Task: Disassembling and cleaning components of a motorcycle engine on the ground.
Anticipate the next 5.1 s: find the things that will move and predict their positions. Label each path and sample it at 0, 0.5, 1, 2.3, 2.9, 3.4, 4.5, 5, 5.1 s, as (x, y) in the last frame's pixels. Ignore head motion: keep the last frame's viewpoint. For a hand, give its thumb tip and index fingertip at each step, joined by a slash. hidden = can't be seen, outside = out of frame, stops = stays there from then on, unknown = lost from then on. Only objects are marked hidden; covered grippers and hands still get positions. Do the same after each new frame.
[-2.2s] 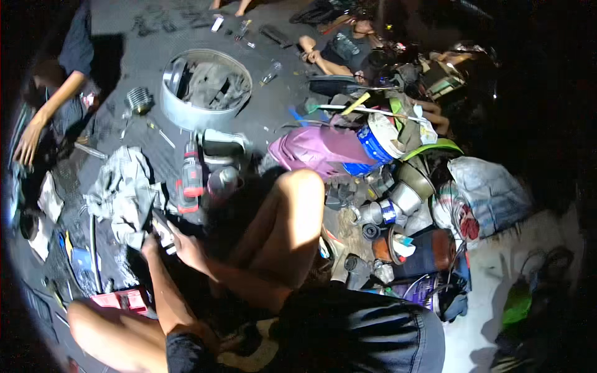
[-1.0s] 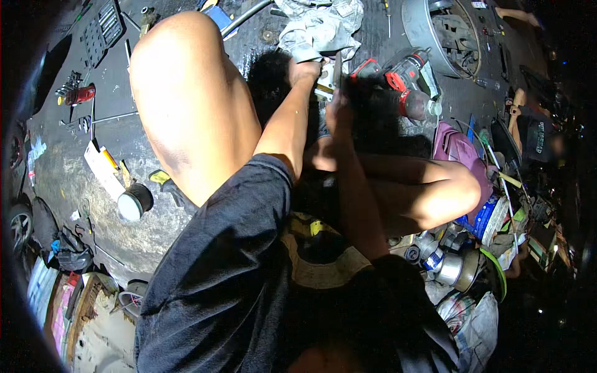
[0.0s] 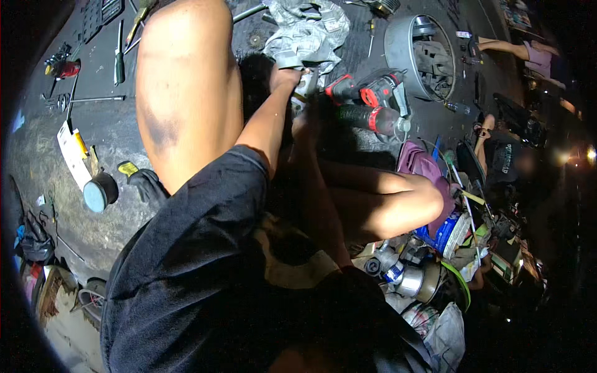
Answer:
light grey rag: (306, 35) (316, 28) (319, 32) (317, 38) (318, 34) (308, 36) (312, 38) stops
flat metal file: (312, 91) (322, 84) (323, 95) (313, 99) (339, 94) (329, 93) (316, 104) (325, 85) (316, 98)
left hand: (310, 72)/(293, 71) (317, 73)/(301, 72) (317, 74)/(298, 71) (310, 74)/(292, 69) (305, 91)/(290, 60) (304, 78)/(283, 46) (303, 69)/(295, 74) (305, 69)/(295, 72) (298, 68)/(289, 70)
right hand: (308, 103)/(317, 95) (313, 100)/(321, 93) (310, 106)/(319, 99) (308, 116)/(321, 104) (328, 107)/(338, 102) (321, 106)/(329, 102) (306, 123)/(316, 110) (306, 110)/(317, 98) (300, 115)/(310, 102)

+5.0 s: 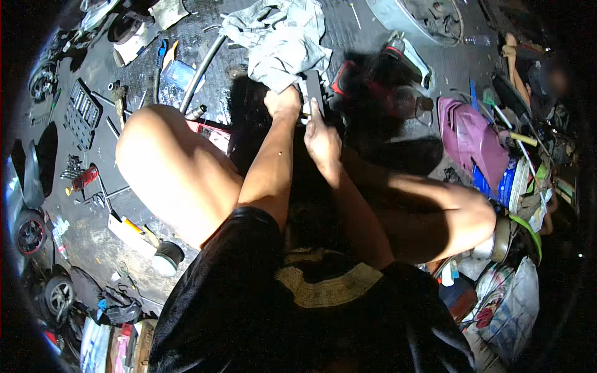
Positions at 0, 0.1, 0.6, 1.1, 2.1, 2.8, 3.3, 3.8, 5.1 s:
light grey rag: (282, 42) (283, 45) (282, 35) (285, 36) (291, 44) (267, 40) (261, 43) (274, 41) (279, 42)
flat metal file: (314, 92) (313, 110) (324, 98) (337, 101) (338, 105) (339, 90) (324, 94) (328, 98) hidden
silver engine cylinder head: (303, 104) (303, 107) (309, 100) (305, 103) (312, 108) (289, 93) (283, 106) (292, 102) (302, 107)
left hand: (289, 83)/(283, 88) (283, 83)/(277, 89) (294, 80)/(286, 85) (286, 68)/(272, 59) (299, 81)/(285, 70) (238, 80)/(246, 83) (277, 98)/(254, 83) (264, 89)/(263, 80) (281, 79)/(271, 80)
right hand: (310, 126)/(315, 107) (306, 133)/(310, 115) (323, 124)/(328, 108) (330, 124)/(349, 110) (325, 114)/(341, 101) (292, 111)/(297, 98) (326, 105)/(328, 106) (333, 110)/(335, 110) (326, 107)/(328, 107)

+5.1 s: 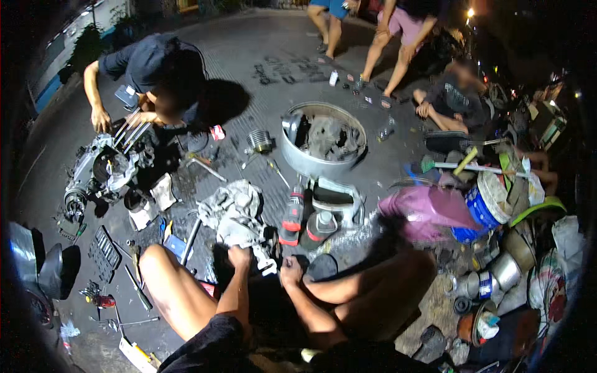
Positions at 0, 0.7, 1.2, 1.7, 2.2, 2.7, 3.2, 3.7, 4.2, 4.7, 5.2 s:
light grey rag: (237, 219) (236, 220) (233, 222) (232, 216) (235, 223) (237, 220) (237, 218) (233, 218) (236, 218) (224, 221) (218, 219)
silver engine cylinder head: (267, 264) (266, 264) (264, 272) (261, 266) (256, 267) (258, 265) (260, 266) (259, 267) (259, 270) (252, 269) (246, 266)
left hand: (245, 246)/(240, 248) (252, 252)/(244, 247) (260, 265)/(239, 248) (238, 251)/(233, 249) (241, 258)/(238, 257) (242, 260)/(239, 259) (248, 253)/(242, 251) (249, 253)/(243, 251) (252, 253)/(247, 249) (250, 254)/(246, 255) (238, 257)/(233, 257)
right hand: (283, 258)/(286, 258) (282, 258)/(284, 257) (283, 258)/(286, 258) (276, 257)/(277, 258) (271, 255)/(274, 257) (273, 257)/(277, 258) (272, 259)/(276, 259) (273, 261)/(276, 260) (275, 260)/(278, 260) (275, 261)/(279, 260) (258, 255)/(260, 252)

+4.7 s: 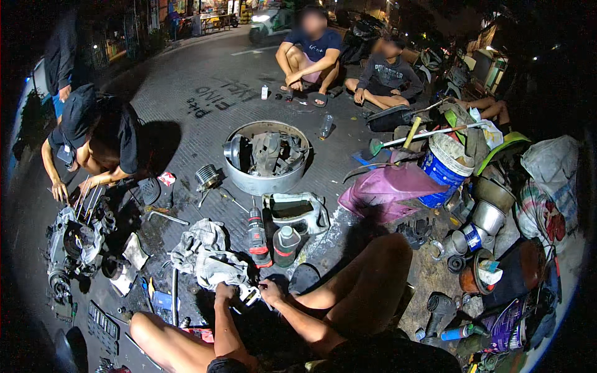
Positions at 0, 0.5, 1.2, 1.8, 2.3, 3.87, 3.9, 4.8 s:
left hand: (242, 282)/(238, 283) (232, 288)/(227, 288) (238, 285)/(233, 286) (232, 288)/(229, 286) (239, 279)/(231, 280) (243, 285)/(237, 281) (243, 285)/(237, 282) (245, 287)/(227, 279)
right hand: (267, 282)/(270, 280) (248, 281)/(250, 278) (254, 280)/(256, 277) (247, 281)/(248, 278) (256, 277)/(257, 274) (261, 281)/(260, 275) (262, 280)/(261, 275) (264, 275)/(264, 273)

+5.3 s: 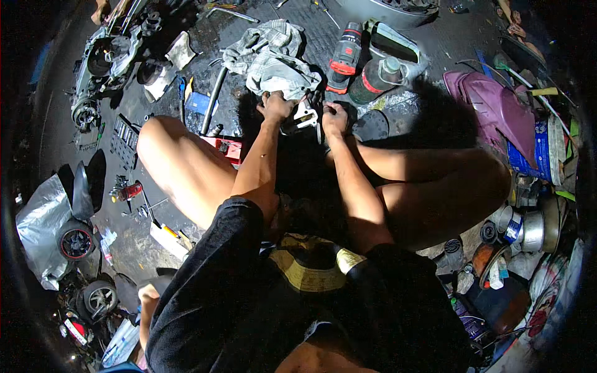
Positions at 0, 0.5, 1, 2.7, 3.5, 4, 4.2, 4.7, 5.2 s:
light grey rag: (272, 62) (259, 52) (272, 62) (290, 75) (279, 74) (273, 72) (278, 66) (284, 68) (280, 72)
left hand: (296, 104)/(280, 97) (245, 84)/(233, 77) (306, 103)/(279, 88) (308, 87)/(309, 82) (273, 92)/(266, 85) (275, 86)/(258, 79) (275, 89)/(260, 77) (273, 91)/(284, 74) (283, 88)/(289, 74)
right hand: (323, 106)/(324, 103) (324, 104)/(325, 100) (323, 106)/(326, 105) (314, 79)/(293, 83) (337, 69)/(333, 67) (301, 83)/(309, 71) (274, 93)/(281, 77) (265, 100)/(263, 76) (321, 73)/(297, 56)

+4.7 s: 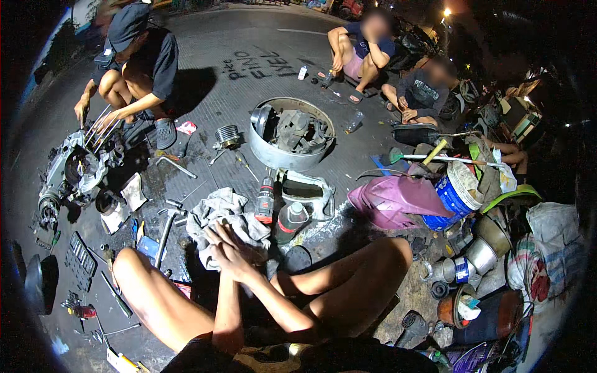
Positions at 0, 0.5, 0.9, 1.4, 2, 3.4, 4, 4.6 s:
light grey rag: (222, 222) (220, 226) (223, 222) (219, 223) (236, 197) (221, 217) stops
flat metal file: hidden hidden hidden hidden (261, 259) (231, 256) (234, 257) (236, 255)
left hand: (214, 241)/(221, 226) (222, 238)/(225, 226) (236, 190)/(239, 182) (254, 170)/(255, 164) (214, 187)/(221, 181) (225, 243)/(215, 245) (229, 240)/(217, 249) (230, 239)/(218, 247)
right hand: (211, 248)/(208, 229) (250, 225)/(232, 213) (226, 243)/(231, 240) (221, 251)/(233, 233) (252, 212)/(256, 209) (231, 273)/(232, 251) (234, 279)/(238, 254) (238, 271)/(240, 252)

